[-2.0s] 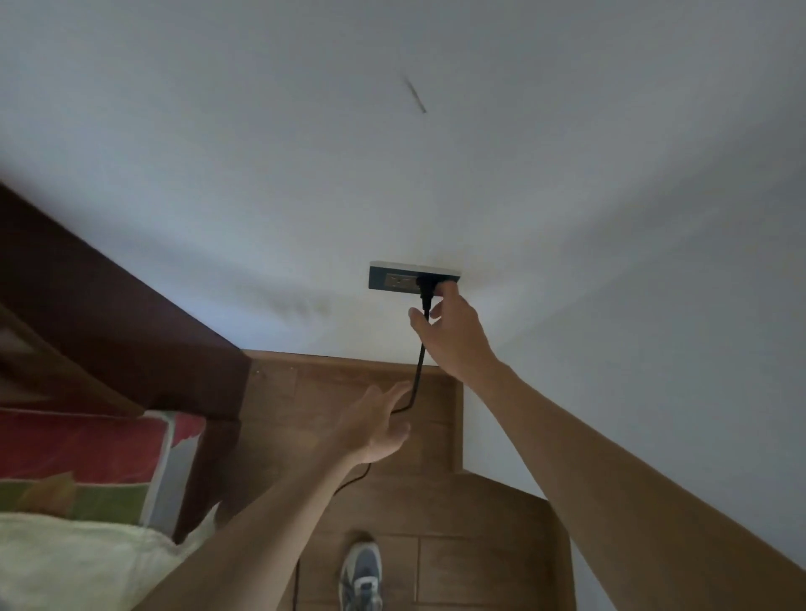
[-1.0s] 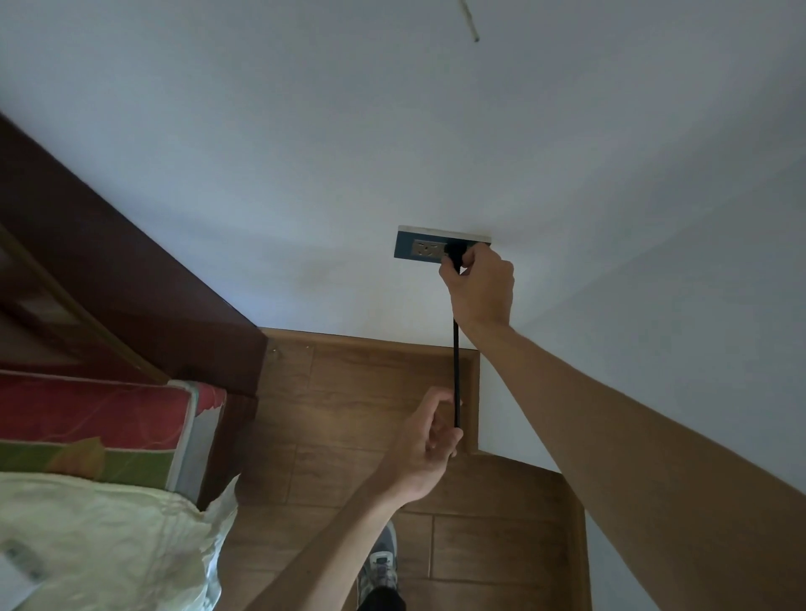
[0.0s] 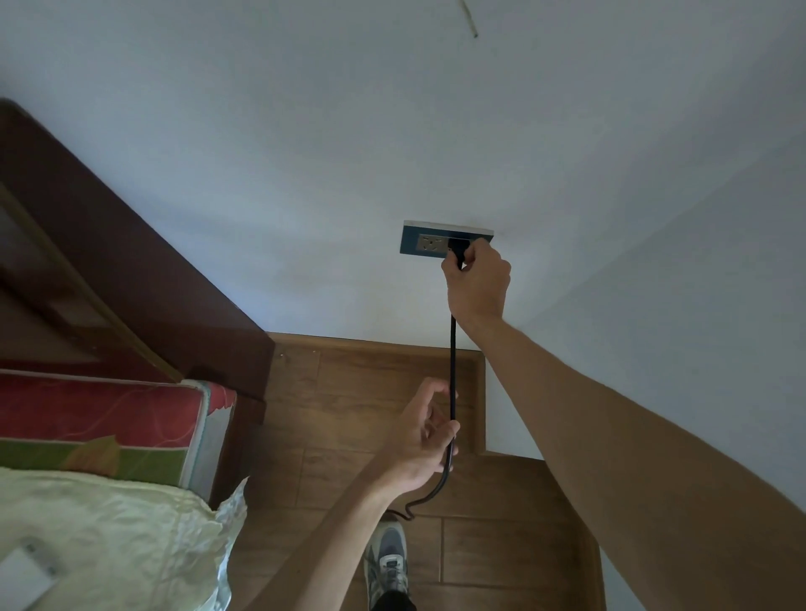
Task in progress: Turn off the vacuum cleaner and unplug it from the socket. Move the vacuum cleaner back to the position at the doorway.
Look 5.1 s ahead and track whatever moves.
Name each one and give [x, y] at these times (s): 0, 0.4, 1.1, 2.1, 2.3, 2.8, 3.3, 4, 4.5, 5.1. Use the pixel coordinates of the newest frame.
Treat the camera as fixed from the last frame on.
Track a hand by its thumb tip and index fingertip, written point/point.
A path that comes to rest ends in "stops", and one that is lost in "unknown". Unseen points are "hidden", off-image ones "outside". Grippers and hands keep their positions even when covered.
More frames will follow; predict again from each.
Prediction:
black power cord with plug: [458, 248] [458, 250] [409, 267] hidden hidden hidden hidden hidden hidden hidden
left hand: [456, 423]/[458, 395] [454, 425]/[456, 398] [418, 456]/[419, 431] unknown
right hand: [454, 256]/[462, 266] [453, 257]/[462, 268] [408, 271]/[420, 284] unknown

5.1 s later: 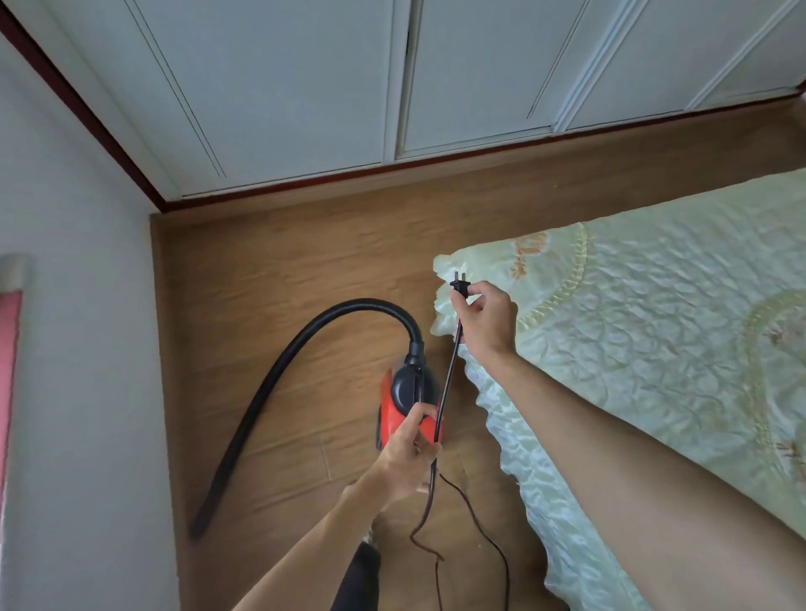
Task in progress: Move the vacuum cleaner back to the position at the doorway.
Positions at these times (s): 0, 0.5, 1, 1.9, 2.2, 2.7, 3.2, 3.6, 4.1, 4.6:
black power cord with plug: [460, 287] [437, 313] [426, 337] [417, 353] [416, 354] [411, 353] stops
left hand: [429, 446]/[441, 424] [405, 435]/[419, 417] [412, 443]/[420, 427] [416, 436]/[412, 429] [413, 432]/[411, 425] [414, 427]/[410, 418] [380, 419]/[370, 414] [312, 392]/[305, 383] [293, 366]/[288, 347] [291, 368]/[291, 354]
right hand: [454, 290]/[458, 299] [430, 315]/[432, 319] [421, 340]/[423, 341] [415, 354]/[418, 357] [413, 355]/[417, 358] [411, 375]/[423, 376] stops

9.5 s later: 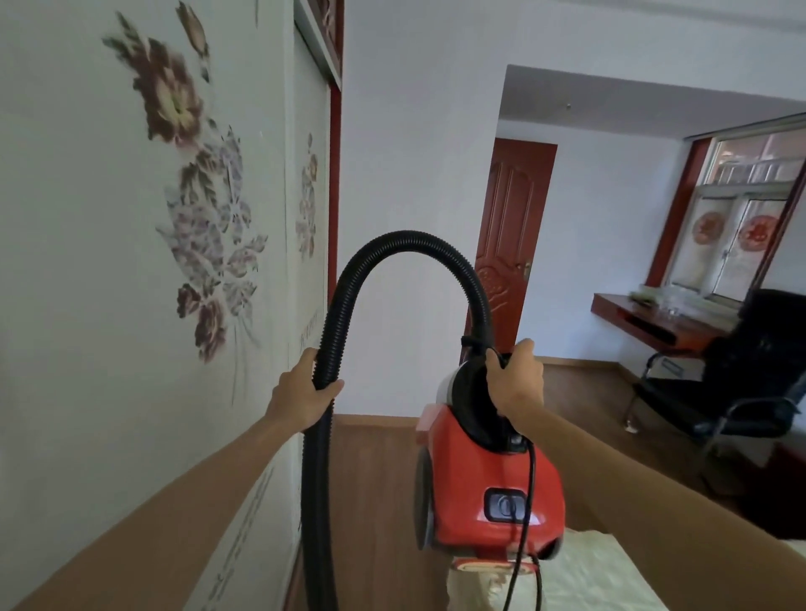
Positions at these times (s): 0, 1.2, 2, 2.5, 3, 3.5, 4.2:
black power cord with plug: [476, 343] [444, 287] [431, 303] [419, 332] [406, 365] [394, 396] [393, 408]
red vacuum cleaner with black hose: [490, 464] [450, 332] [435, 332] [424, 354] [410, 381] [395, 408] [393, 421]
left hand: [345, 379]/[329, 358] [380, 305]/[373, 298] [384, 311]/[378, 306] [378, 339]/[372, 335] [366, 369]/[362, 365] [360, 400]/[356, 396] [364, 414]/[359, 411]
right hand: [492, 349]/[509, 359] [451, 291]/[458, 295] [436, 305]/[441, 307] [423, 336]/[427, 337] [409, 369]/[413, 369] [396, 399]/[399, 400] [394, 411]/[398, 413]

